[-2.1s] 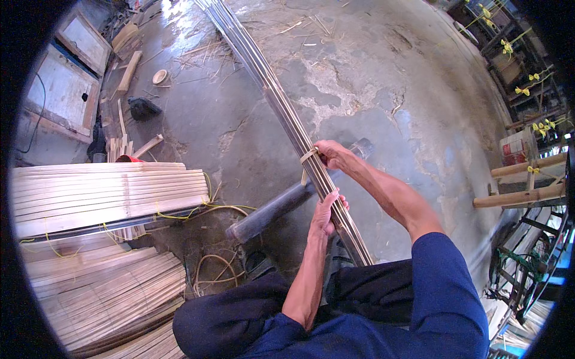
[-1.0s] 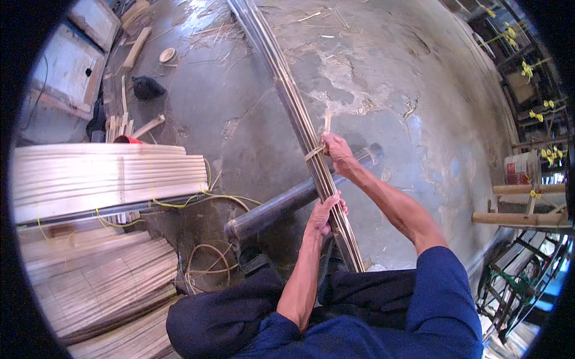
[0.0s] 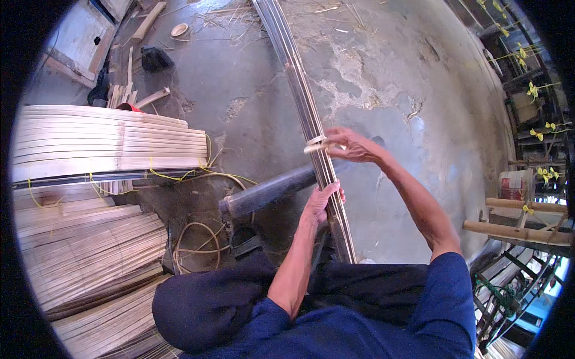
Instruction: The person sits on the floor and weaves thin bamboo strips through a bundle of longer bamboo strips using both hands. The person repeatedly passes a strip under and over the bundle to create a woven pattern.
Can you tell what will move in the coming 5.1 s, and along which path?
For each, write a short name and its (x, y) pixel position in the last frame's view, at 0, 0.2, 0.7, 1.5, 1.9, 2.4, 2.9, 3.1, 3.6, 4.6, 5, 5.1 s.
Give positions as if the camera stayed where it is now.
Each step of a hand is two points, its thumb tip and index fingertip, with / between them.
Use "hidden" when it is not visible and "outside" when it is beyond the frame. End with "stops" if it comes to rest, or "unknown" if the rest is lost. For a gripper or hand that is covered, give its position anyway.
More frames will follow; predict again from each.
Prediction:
bundle of long dark bamboo strips: (307, 112) (309, 107) (306, 100) (303, 100) (308, 107) (304, 109) (309, 110) (312, 108) (311, 111) (312, 95) (304, 67) (304, 70)
pale bamboo binding strip: (317, 144) (321, 138) (330, 141) (327, 136) (328, 142) (325, 144) (328, 146) (331, 140) (329, 137) (138, 199) (152, 198) (152, 198)
left hand: (340, 183)/(340, 183) (342, 181)/(341, 183) (341, 179)/(340, 182) (340, 179)/(339, 182) (341, 180)/(339, 182) (341, 179)/(339, 182) (341, 180)/(340, 182) (343, 180)/(342, 182) (341, 181)/(340, 182) (346, 176)/(346, 181) (356, 173)/(353, 177) (352, 173)/(349, 177)
right hand: (328, 144)/(322, 138) (335, 125)/(330, 131) (342, 152)/(344, 156) (340, 132)/(348, 135) (344, 147)/(356, 146) (348, 150)/(354, 148) (346, 151)/(355, 153) (344, 122)/(350, 127) (348, 132)/(356, 134) (202, 213)/(188, 184) (370, 262)/(376, 243) (355, 257)/(360, 241)

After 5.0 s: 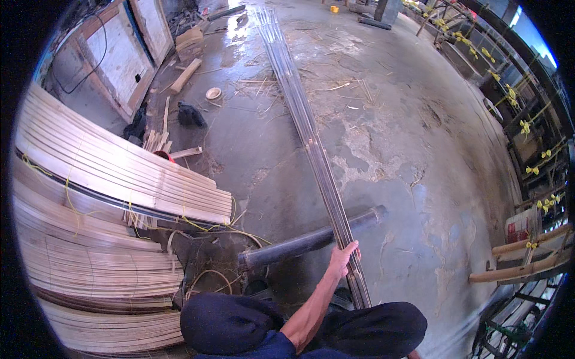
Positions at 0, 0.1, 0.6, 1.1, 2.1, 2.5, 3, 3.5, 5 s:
bundle of long dark bamboo strips: (314, 148) (314, 151) (299, 140) (311, 168) (297, 154) (295, 158) (299, 185) (299, 180) (311, 187)
dark gray pipe: (314, 241) (314, 241) (314, 241) (314, 241) (314, 241) (314, 241) (314, 241) (314, 241) (305, 260)
left hand: (356, 242)/(354, 245) (352, 241)/(350, 245) (331, 208)/(329, 212) (317, 197)/(316, 203) (308, 228)/(311, 226) (317, 218)/(316, 220) (313, 215)/(316, 220) (315, 217)/(316, 219) (295, 275)/(292, 252)
right hand: (368, 318)/(374, 302) (354, 314)/(359, 301) (343, 300)/(345, 292) (333, 306)/(335, 303) (318, 290)/(323, 287) (313, 287)/(316, 287) (313, 286)/(319, 290) (311, 285)/(316, 289) (316, 267)/(318, 271)

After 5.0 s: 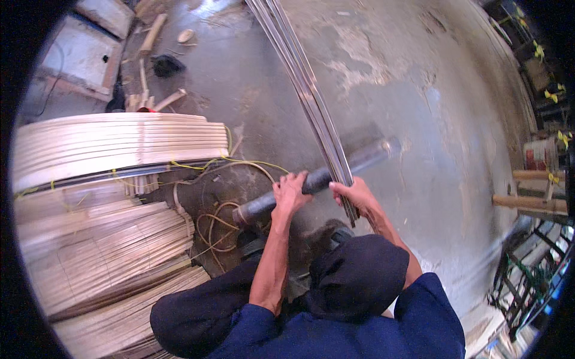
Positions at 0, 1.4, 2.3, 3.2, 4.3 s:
bundle of long dark bamboo strips: (308, 94) (309, 92) (323, 121) (293, 73) (305, 94)
left hand: (309, 198)/(302, 172) (335, 144)/(332, 140) (313, 155)/(313, 149) (344, 165)/(328, 141) (305, 150)/(302, 141)
right hand: (330, 186)/(334, 190) (341, 175)/(342, 184) (363, 211)/(367, 204) (352, 179)/(353, 184) (326, 198)/(324, 204)

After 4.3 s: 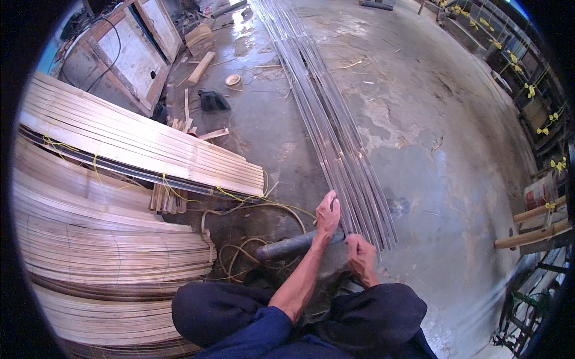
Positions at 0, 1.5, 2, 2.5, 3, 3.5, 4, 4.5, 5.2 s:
single dark bamboo strip: (314, 144) (304, 180) (305, 182) (301, 165) (299, 165) (301, 167) (308, 191) (305, 185) (303, 177)
single dark bamboo strip: hidden hidden hidden (329, 166) (313, 166) (307, 166) (314, 191) (311, 185) (308, 177)
left hand: (336, 199)/(334, 192) (305, 198)/(306, 198) (311, 196)/(298, 189) (313, 200)/(317, 201) (312, 201)/(316, 201) (311, 202)/(316, 201) (314, 201)/(318, 198) (309, 199)/(310, 198) (351, 210)/(347, 197)
right hand: (353, 238)/(350, 245) (367, 260)/(366, 264) (371, 260)/(368, 263) (352, 229)/(348, 236) (332, 237)/(333, 224) (328, 239)/(328, 225) (328, 240)/(326, 227) (337, 252)/(339, 243) (372, 253)/(377, 244)

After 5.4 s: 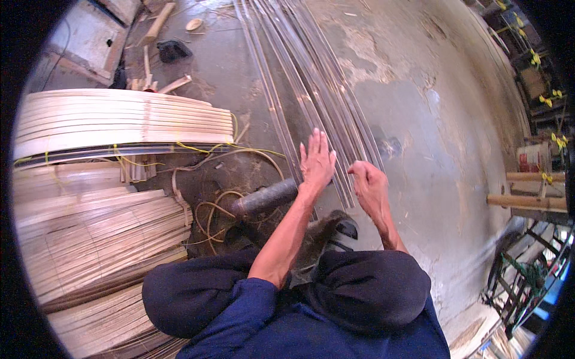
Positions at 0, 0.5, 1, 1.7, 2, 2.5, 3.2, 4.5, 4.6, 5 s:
single dark bamboo strip: (325, 103) (291, 102) (292, 121) (298, 122) (290, 120) stops
single dark bamboo strip: hidden hidden hidden hidden hidden (335, 112) (304, 115) (297, 119) (292, 108) (292, 108)
left hand: (333, 154)/(321, 133) (299, 143)/(291, 125) (294, 141)/(287, 126) (296, 143)/(290, 127) (295, 140)/(289, 123) (304, 145)/(294, 126) (302, 142)/(294, 124) (307, 146)/(300, 127) stops
right hand: (355, 165)/(349, 173) (322, 176)/(324, 161) (312, 182)/(312, 168) (314, 192)/(314, 182) (377, 201)/(381, 196) (352, 168)/(353, 166) (320, 175)/(319, 162) (321, 189)/(324, 189) (323, 181)/(326, 188) (331, 173)/(333, 175)

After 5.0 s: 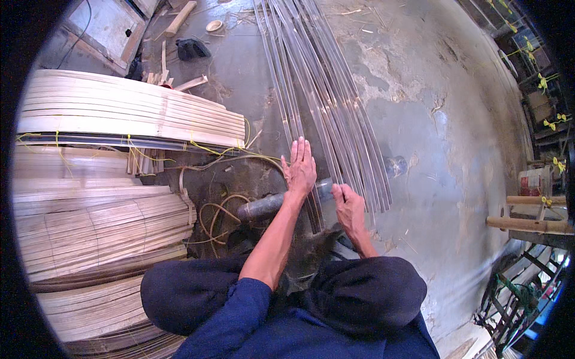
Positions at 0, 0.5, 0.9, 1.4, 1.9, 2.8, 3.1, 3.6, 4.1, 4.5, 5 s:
single dark bamboo strip: (299, 116) (304, 116) (307, 134) (307, 136) (294, 98) stops
single dark bamboo strip: hidden hidden hidden hidden (363, 144) (318, 119) (342, 80) (388, 62) stops
right hand: (336, 185)/(338, 186) (322, 190)/(322, 176) (321, 192)/(320, 179) (320, 202)/(323, 181) (365, 195)/(365, 192) (335, 195)/(335, 200) (365, 163)/(359, 174) (378, 179)/(373, 189) (388, 193)/(378, 200) (372, 210)/(367, 217) (364, 206)/(362, 207)

